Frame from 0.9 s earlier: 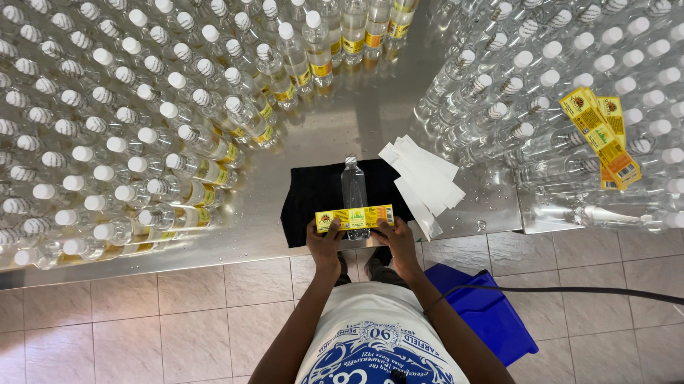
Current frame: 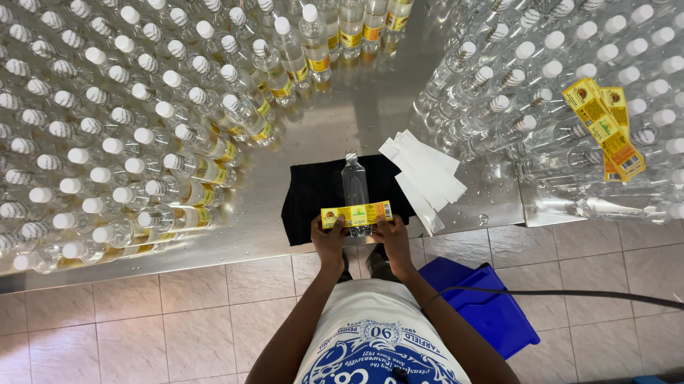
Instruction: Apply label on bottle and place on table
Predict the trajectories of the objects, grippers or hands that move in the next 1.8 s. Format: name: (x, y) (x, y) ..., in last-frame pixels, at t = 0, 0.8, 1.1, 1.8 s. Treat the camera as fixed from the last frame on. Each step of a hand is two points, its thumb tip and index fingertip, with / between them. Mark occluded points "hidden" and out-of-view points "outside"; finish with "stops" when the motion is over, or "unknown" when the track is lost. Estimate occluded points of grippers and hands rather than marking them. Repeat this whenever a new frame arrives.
clear plastic bottle with white cap: (355, 195) (327, 179) (290, 192) (256, 178)
yellow printed label: (357, 215) (356, 202) (325, 194) hidden
left hand: (341, 215)/(327, 214) (351, 214)/(340, 193) (333, 214)/(317, 192) (278, 189)/(247, 175)
right hand: (378, 215)/(381, 216) (345, 226)/(381, 179) (331, 233)/(347, 202) (317, 216)/(318, 179)

